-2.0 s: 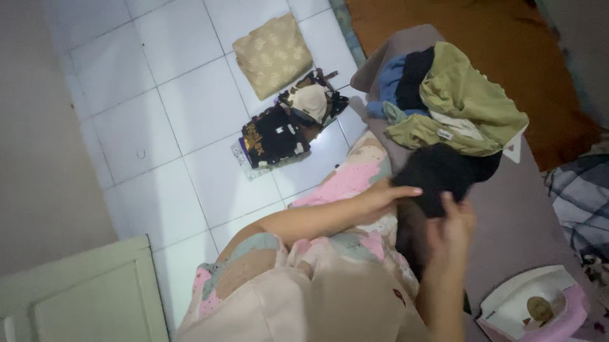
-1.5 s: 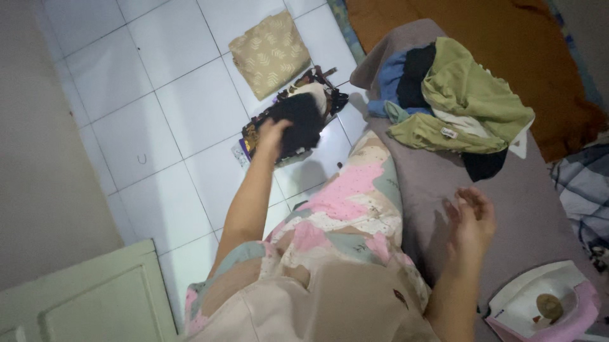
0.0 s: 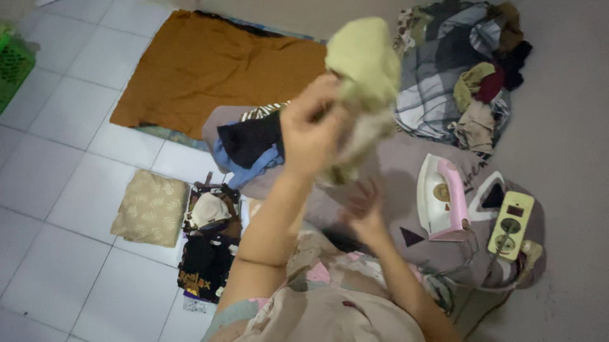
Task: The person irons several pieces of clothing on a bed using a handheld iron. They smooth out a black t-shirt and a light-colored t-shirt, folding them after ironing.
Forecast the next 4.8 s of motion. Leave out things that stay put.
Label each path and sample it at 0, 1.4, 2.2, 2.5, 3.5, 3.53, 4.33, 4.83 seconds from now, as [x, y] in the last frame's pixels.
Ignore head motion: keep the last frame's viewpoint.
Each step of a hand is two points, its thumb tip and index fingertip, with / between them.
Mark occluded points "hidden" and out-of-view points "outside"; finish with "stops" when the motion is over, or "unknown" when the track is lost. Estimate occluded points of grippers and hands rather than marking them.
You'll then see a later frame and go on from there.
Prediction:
cream and green t-shirt: [360, 95] [342, 150] [377, 183] [373, 182] [373, 162] [372, 165] [323, 194] [383, 167]
left hand: [350, 107]/[351, 100] [362, 190]/[365, 194] [306, 134]/[316, 137] [385, 198]/[392, 201] [359, 148]/[366, 141] [357, 148]/[363, 141] [306, 143]/[316, 137] [283, 133]/[289, 126]
right hand: [345, 209]/[361, 185] [382, 206]/[383, 203] [477, 183]/[479, 183] [365, 177]/[359, 171] [413, 153]/[412, 140] [415, 156]/[414, 142] [397, 239]/[388, 233] [504, 165]/[496, 158]

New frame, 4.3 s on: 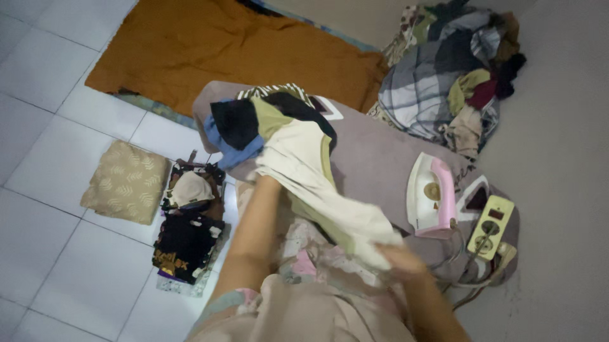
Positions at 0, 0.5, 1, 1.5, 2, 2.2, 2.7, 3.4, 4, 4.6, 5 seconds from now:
cream and green t-shirt: [319, 185] [381, 164] [393, 169] [376, 175] [370, 176] [371, 173] [380, 174] [413, 96] [347, 152] [348, 150] [349, 158]
bunch of black, blue and striped clothes: [240, 123] [240, 123] [240, 123] [269, 121] [262, 87] [258, 113] [266, 110] stops
left hand: [308, 133]/[318, 127] [286, 120]/[293, 114] [280, 157]/[279, 148] [294, 142]/[283, 119] [244, 105]/[229, 83] [252, 139]/[248, 116] [302, 183]/[300, 161] [270, 49]/[266, 54] [318, 181]/[317, 176] [316, 168]/[306, 156] [300, 197]/[295, 194]
right hand: [386, 235]/[377, 228] [496, 172]/[488, 164] [456, 225]/[461, 222] [393, 218]/[400, 211] [393, 204]/[399, 199] [391, 205]/[400, 200] [461, 214]/[468, 202] [577, 159]/[597, 154] [356, 213]/[357, 205] [364, 200]/[368, 194] [369, 215]/[367, 209]

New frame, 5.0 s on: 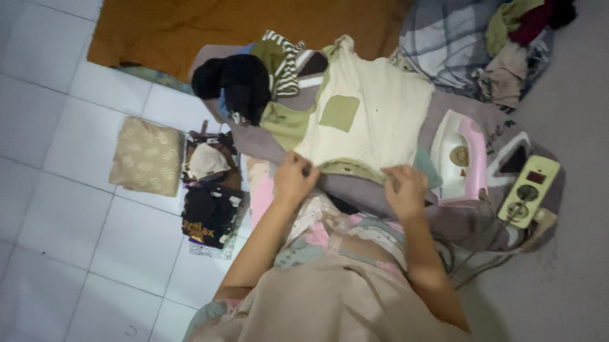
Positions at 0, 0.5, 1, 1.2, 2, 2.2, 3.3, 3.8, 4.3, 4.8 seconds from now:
cream and green t-shirt: [364, 116] [365, 118] [356, 112] [353, 113] [354, 108] [351, 112] [352, 107] [352, 100] [349, 103] [353, 106]
pink and white iron: [461, 159] [461, 159] [459, 145] [455, 150] [484, 146] stops
left hand: [311, 165]/[306, 162] [282, 115]/[279, 112] [280, 112]/[274, 106] [253, 105]/[236, 98] [276, 130]/[260, 118] [342, 149]/[342, 145] [378, 165]/[378, 163] [384, 175]/[383, 159] [380, 175]/[378, 150] [381, 173]/[380, 149]
right hand: [389, 179]/[386, 172] [412, 179]/[412, 175] [458, 145]/[480, 133] [457, 144]/[475, 126] [426, 162]/[431, 163] [390, 169]/[396, 164] [394, 163]/[398, 160] [433, 147]/[430, 141] [393, 146]/[394, 140] [442, 162]/[444, 156]

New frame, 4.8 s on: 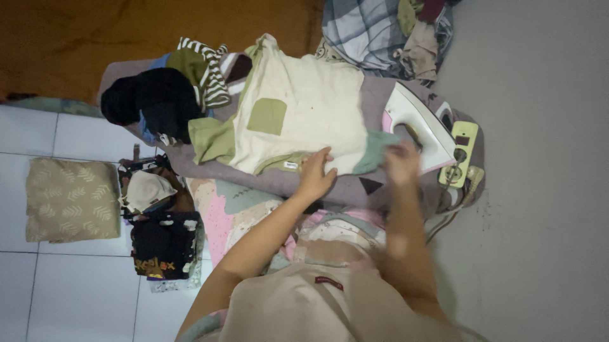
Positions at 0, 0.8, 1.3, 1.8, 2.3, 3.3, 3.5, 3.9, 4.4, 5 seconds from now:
cream and green t-shirt: [295, 112] [298, 117] [335, 133] [339, 33] [307, 140] [326, 153] [314, 163] [324, 191] [327, 143] [257, 154]
left hand: [334, 172]/[329, 149] [222, 148]/[194, 144] [181, 91]/[180, 97] [153, 31]/[159, 26] [205, 142]/[200, 141] [301, 146]/[301, 144] [314, 195]/[318, 189] [324, 161]/[329, 153] [215, 100]/[211, 102] [301, 117]/[293, 110]
right hand: [387, 151]/[388, 145] [365, 154]/[361, 149] [484, 111]/[469, 101] [491, 93]/[488, 83] [387, 182]/[401, 177] [352, 165]/[342, 168] [327, 164]/[324, 155] [328, 211]/[326, 199] [456, 129]/[454, 116] [312, 145]/[310, 108]

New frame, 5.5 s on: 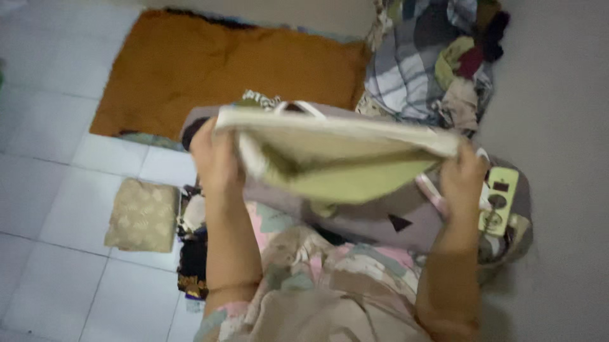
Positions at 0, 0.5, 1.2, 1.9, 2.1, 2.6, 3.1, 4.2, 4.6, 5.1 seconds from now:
cream and green t-shirt: [338, 157] [381, 74] [351, 177] [366, 118] [385, 95] [346, 178] [339, 173] [348, 204] [350, 203] [346, 210]
left hand: [237, 121]/[243, 125] [281, 70]/[282, 56] [280, 206]/[280, 194] [266, 59]/[275, 46] [261, 86]/[262, 80] [270, 206]/[273, 202] [312, 180]/[305, 161] [293, 154]/[290, 150] [311, 169]/[311, 161] [324, 205]/[325, 195]
right hand: [446, 158]/[444, 138] [493, 98]/[491, 77] [421, 235]/[424, 231] [507, 91]/[509, 83] [512, 117]/[518, 111] [412, 247]/[406, 234] [350, 204]/[356, 184] [382, 232]/[383, 220] [368, 229]/[371, 215] [348, 214]/[351, 205]

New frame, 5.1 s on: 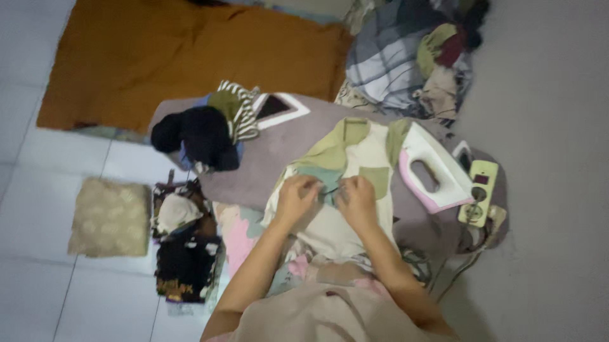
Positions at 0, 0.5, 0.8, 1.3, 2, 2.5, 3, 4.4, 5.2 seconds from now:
cream and green t-shirt: [338, 190] [336, 186] [332, 181] [326, 186] [323, 128] [329, 139] [352, 103] [316, 160] [316, 160]
pink and white iron: [433, 171] [433, 171] [433, 171] [433, 171] [433, 171] [433, 171] [433, 171] [456, 158] [328, 131]
left hand: [315, 187]/[316, 176] [254, 157]/[252, 153] [243, 154]/[243, 150] [273, 137]/[270, 136] [280, 123]/[262, 104] [281, 156]/[271, 152] [275, 92]/[270, 82] [281, 173]/[272, 163] [270, 176]/[261, 169]
right hand: [340, 195]/[344, 185] [351, 189]/[352, 183] [357, 189]/[357, 183] [357, 174]/[360, 163] [364, 112]/[375, 95] [370, 169]/[388, 159] [422, 118]/[430, 105] [439, 165]/[448, 159] [333, 128]/[343, 116]

